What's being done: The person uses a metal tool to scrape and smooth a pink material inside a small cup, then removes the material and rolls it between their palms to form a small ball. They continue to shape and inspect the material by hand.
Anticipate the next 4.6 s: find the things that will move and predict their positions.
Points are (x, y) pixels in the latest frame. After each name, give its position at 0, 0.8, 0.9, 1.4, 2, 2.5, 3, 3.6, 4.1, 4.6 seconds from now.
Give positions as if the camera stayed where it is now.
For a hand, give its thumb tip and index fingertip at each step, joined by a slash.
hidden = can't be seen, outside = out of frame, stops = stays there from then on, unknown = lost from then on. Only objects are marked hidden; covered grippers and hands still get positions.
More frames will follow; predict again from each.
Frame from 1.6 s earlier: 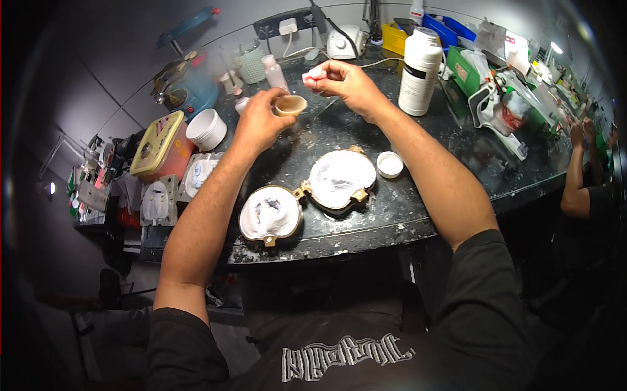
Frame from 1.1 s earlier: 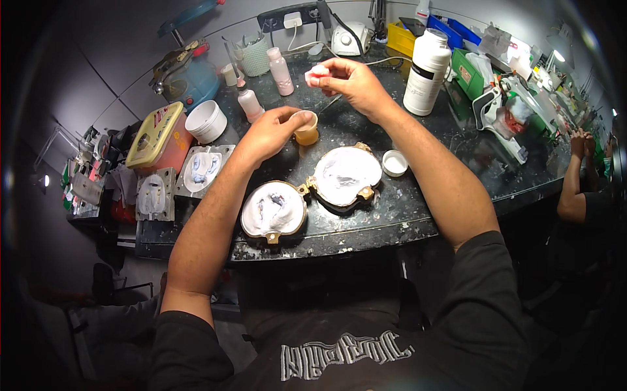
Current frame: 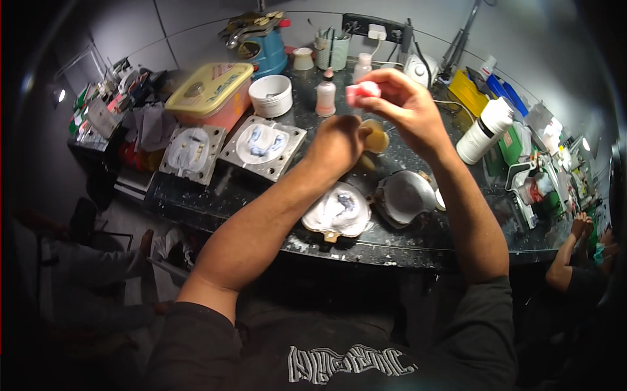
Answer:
small amber rubber cup: (373, 138) (359, 144) (357, 134) (461, 298) (323, 294) (321, 286) (322, 288) (313, 237) (365, 149) (365, 149)
lump of pink dough: (362, 94) (269, 133) (263, 134) (263, 134) (263, 134) (263, 134) (263, 134) (263, 134) (264, 125) (265, 116)
metal air blow gun: hidden hidden hidden hidden (442, 271) (448, 357) (365, 318) (462, 298) (435, 279) hidden
left hand: (360, 132)/(359, 126) (354, 135)/(346, 115) (341, 128)/(341, 109) (443, 320)/(447, 279) (334, 303)/(330, 285) (323, 296)/(326, 277) (321, 298)/(323, 283) (343, 277)/(345, 223) (357, 139)/(350, 103) (269, 122)/(272, 108)
right hand: (363, 100)/(360, 84) (278, 133)/(269, 112) (284, 114)/(282, 87) (471, 288)/(461, 280) (423, 275)/(438, 270) (441, 368)/(439, 358) (357, 325)/(368, 319) (467, 293)/(464, 285) (432, 274)/(451, 270) (364, 324)/(373, 298)

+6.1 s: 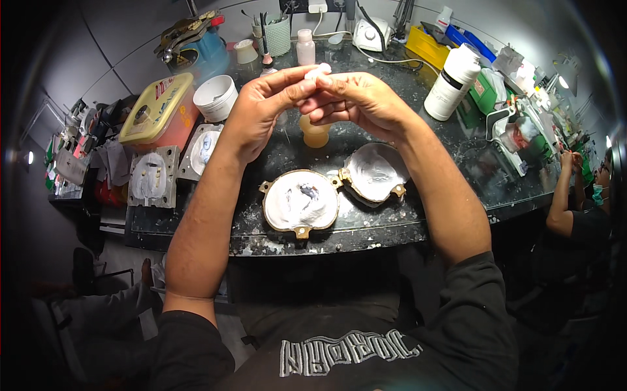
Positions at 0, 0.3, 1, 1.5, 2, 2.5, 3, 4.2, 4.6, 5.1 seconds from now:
lump of pink dough: (317, 75) (310, 77) (276, 91) (272, 99) (265, 116) (316, 116) hidden (302, 124) stops
large white bottle with black band: (452, 83) (452, 83) (452, 83) (452, 83) (452, 83) (452, 83) (452, 83) (412, 49) (424, 73) (436, 82)
left hand: (309, 89)/(317, 71) (302, 85)/(305, 75) (269, 56)/(289, 59) (434, 161)/(359, 19) (279, 68)/(257, 21) (243, 42)/(252, 40) (332, 30)/(329, 62) (318, 55)/(354, 42) (328, 49)/(363, 31) (374, 23)/(402, 25)
right hand: (324, 78)/(308, 93) (331, 69)/(316, 78) (287, 112)/(302, 37) (271, 228)/(258, 68) (250, 145)/(253, 80) (317, 110)/(308, 94) (461, 77)/(498, 78) (412, 70)/(399, 30) (412, 82)/(428, 48) (388, 35)/(393, 21)

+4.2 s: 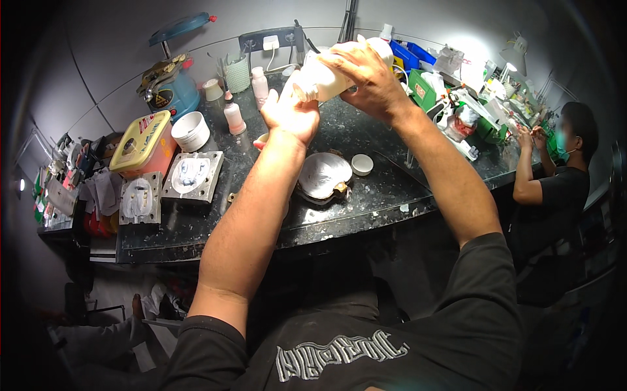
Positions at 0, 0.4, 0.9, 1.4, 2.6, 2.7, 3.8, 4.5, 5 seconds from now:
lump of pink dough: (257, 145) (257, 145) (257, 145) (257, 145) (277, 110) stops
large white bottle with black band: (341, 70) (360, 88) (367, 92) stops
left hand: (269, 88)/(298, 72) (276, 82)/(303, 62) (303, 56)/(330, 52) (216, 42)/(239, 32) (274, 121)/(274, 114) (273, 122)/(274, 116) (267, 114)/(274, 107) stops
right hand: (344, 87)/(325, 57) (348, 98)/(361, 66) (308, 64)/(319, 51) (233, 59)/(234, 45) (285, 105)/(280, 103) (282, 109)/(278, 106) (279, 107)/(278, 114) (278, 107)/(275, 103) (284, 97)/(273, 101)

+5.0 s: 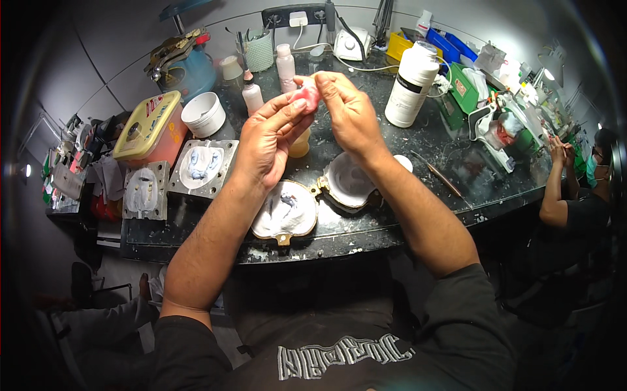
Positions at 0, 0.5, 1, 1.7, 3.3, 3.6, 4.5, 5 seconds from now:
small amber rubber cup: (299, 146) (299, 146) (299, 146) (299, 146) (299, 146) (299, 142) (298, 132) (294, 113)
lump of pink dough: (308, 97) (317, 153) (317, 126) (315, 139) (210, 221) (233, 162) (308, 125) (300, 106)
left hand: (293, 100)/(303, 96) (240, 48)/(276, 36) (216, 133)/(228, 121) (322, 150)/(312, 115) (206, 243)/(199, 140) (200, 123)/(258, 78) (309, 143)/(296, 129) (300, 127)/(298, 99)
right hand: (317, 82)/(303, 86) (297, 75)/(300, 47) (327, 118)/(323, 120) (336, 119)/(323, 118) (210, 273)/(203, 135) (236, 180)/(226, 133) (312, 129)/(308, 114) (315, 110)/(309, 83)

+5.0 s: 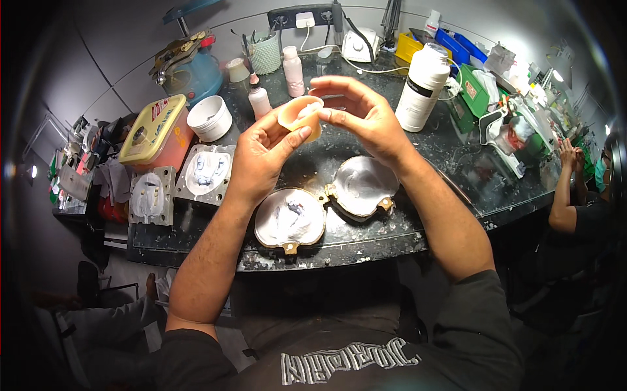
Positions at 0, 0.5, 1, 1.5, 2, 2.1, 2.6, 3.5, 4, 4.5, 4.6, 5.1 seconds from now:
small amber rubber cup: (301, 118) (296, 120) (295, 118) (300, 127) (294, 118) (296, 118) (319, 130) (305, 141) (304, 119) (308, 112) (304, 115) (303, 125)
lump of pink dough: (307, 111) (309, 113) (304, 103) (305, 116) (298, 115) (301, 113) (317, 129) (305, 123) (299, 109) (306, 103) (302, 105) (297, 112)
left hand: (308, 131)/(306, 103) (305, 129)/(303, 113) (298, 125)/(296, 107) (297, 140)/(297, 119) (301, 138)/(293, 112) (304, 138)/(295, 110) (319, 152)/(315, 117) (294, 128)/(303, 122) (295, 131)/(298, 112) (305, 137)/(302, 106) (305, 140)/(300, 108) (302, 138)/(301, 122)
right hand: (323, 114)/(317, 86) (317, 129)/(309, 110) (313, 124)/(309, 113) (316, 132)/(312, 121) (317, 121)/(311, 96) (321, 121)/(316, 100) (326, 126)/(326, 99) (309, 135)/(309, 124) (314, 127)/(311, 118) (319, 124)/(311, 102) (319, 125)/(310, 105) (316, 126)/(310, 124)

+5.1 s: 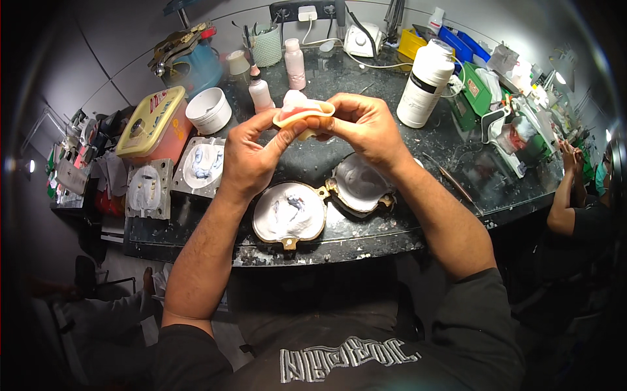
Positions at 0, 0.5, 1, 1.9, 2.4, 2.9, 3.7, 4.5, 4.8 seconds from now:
small amber rubber cup: (304, 118) (309, 117) (315, 145) stops
lump of pink dough: (298, 105) (311, 109) (328, 106) (320, 101) (295, 118) hidden hidden (310, 85) hidden
left hand: (302, 131)/(302, 115) (310, 137)/(302, 114) (312, 168)/(291, 114) (311, 108)/(297, 95) (226, 71)/(298, 32) (200, 287)/(217, 95) (174, 128)/(252, 38) (284, 71)/(300, 58) (263, 65)/(303, 57)
right hand: (317, 120)/(311, 118) (320, 128)/(312, 91) (338, 90)/(332, 83) (327, 96)/(313, 93) (294, 82)/(288, 33) (270, 353)/(239, 29) (212, 100)/(259, 17) (321, 91)/(314, 79) (276, 109)/(266, 61)

